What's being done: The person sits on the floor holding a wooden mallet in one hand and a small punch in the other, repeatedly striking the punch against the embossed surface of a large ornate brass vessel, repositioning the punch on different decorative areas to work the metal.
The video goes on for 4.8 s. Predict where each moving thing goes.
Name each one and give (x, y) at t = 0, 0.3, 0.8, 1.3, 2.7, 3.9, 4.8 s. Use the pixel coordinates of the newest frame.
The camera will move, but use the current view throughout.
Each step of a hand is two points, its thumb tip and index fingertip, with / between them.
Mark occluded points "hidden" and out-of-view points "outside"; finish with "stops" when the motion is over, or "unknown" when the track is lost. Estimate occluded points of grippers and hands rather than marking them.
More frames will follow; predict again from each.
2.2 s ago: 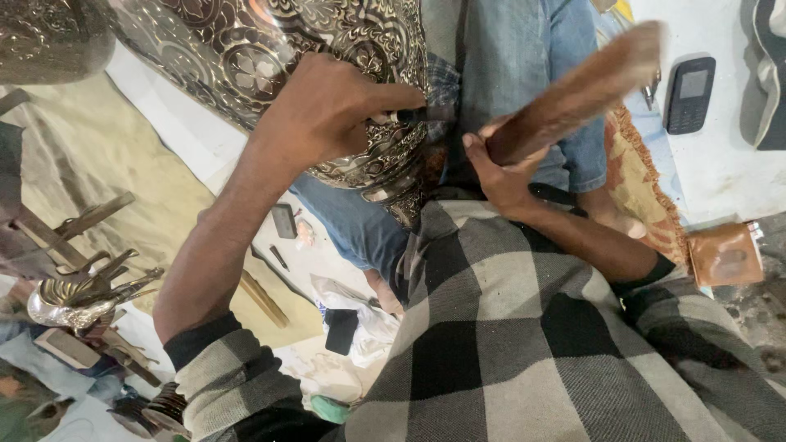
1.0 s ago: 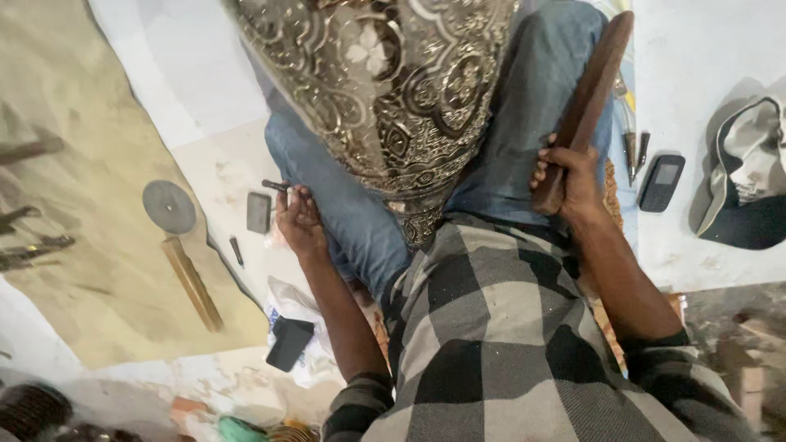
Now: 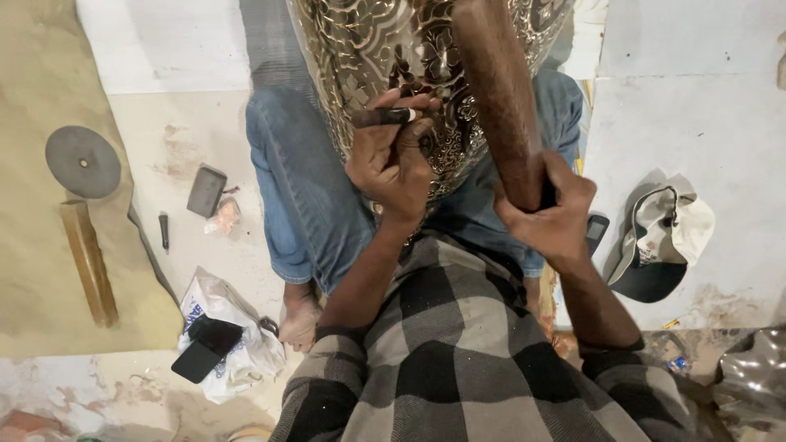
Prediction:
dark wooden mallet stick: (504, 101) (399, 108) (418, 116) (413, 114) (415, 78) (398, 117) (327, 113)
small metal punch: (386, 117) hidden hidden hidden (364, 119) hidden hidden
left hand: (411, 114)/(396, 90) (399, 134)/(395, 118) (387, 131)/(382, 136) (377, 131)/(374, 139) (382, 115)/(368, 106) (392, 126)/(377, 108) (389, 129)/(377, 123)
right hand: (503, 190)/(522, 170) (530, 169)/(516, 102) (495, 131)/(500, 74) (502, 122)/(517, 86) (542, 180)/(530, 111) (477, 118)/(483, 55) (493, 103)/(488, 65)

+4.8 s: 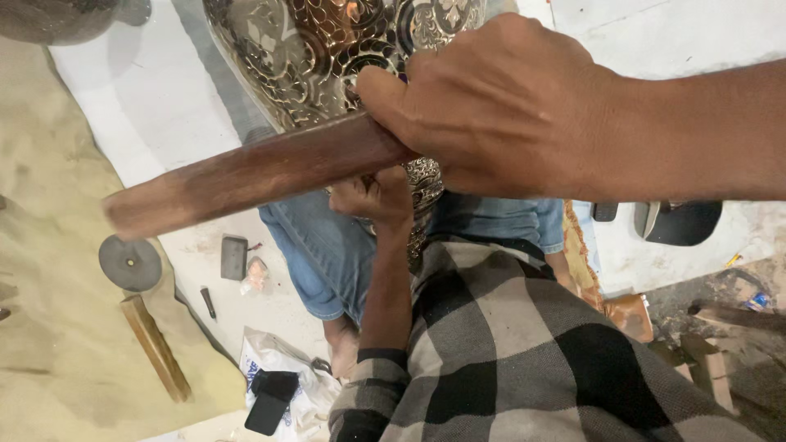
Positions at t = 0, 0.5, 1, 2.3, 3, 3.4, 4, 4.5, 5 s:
dark wooden mallet stick: (301, 160) (326, 149) (288, 131) (270, 165) (343, 139) (335, 138) (321, 150) (341, 133) (313, 133)
left hand: (373, 153)/(361, 151) (375, 159)/(371, 162) (365, 151)/(349, 133) (374, 140)/(347, 140) (367, 146)/(341, 135) (362, 147)/(341, 133) (363, 150)/(349, 140) (364, 140)/(347, 139) (358, 150)/(344, 136)
right hand: (446, 103)/(431, 71) (442, 110)/(431, 64) (469, 121)/(438, 69) (460, 136)/(430, 95) (417, 102)/(447, 76) (426, 111)/(441, 72) (427, 109)/(442, 73) (410, 86)/(439, 49) (446, 124)/(408, 76)

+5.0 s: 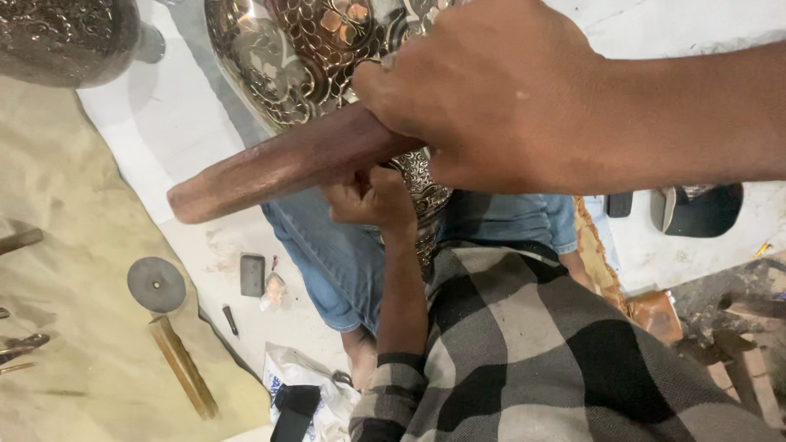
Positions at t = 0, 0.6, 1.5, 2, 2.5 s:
dark wooden mallet stick: (319, 151) (302, 172) (348, 150) (299, 168) (351, 134)
left hand: (365, 163)/(351, 150) (368, 165)/(366, 167) (375, 164)/(369, 158) (371, 161)/(366, 156) (380, 167)/(366, 151)
right hand: (446, 133)/(406, 90) (415, 119)/(426, 82) (430, 113)/(422, 69) (430, 109)/(436, 55) (438, 105)/(416, 54)

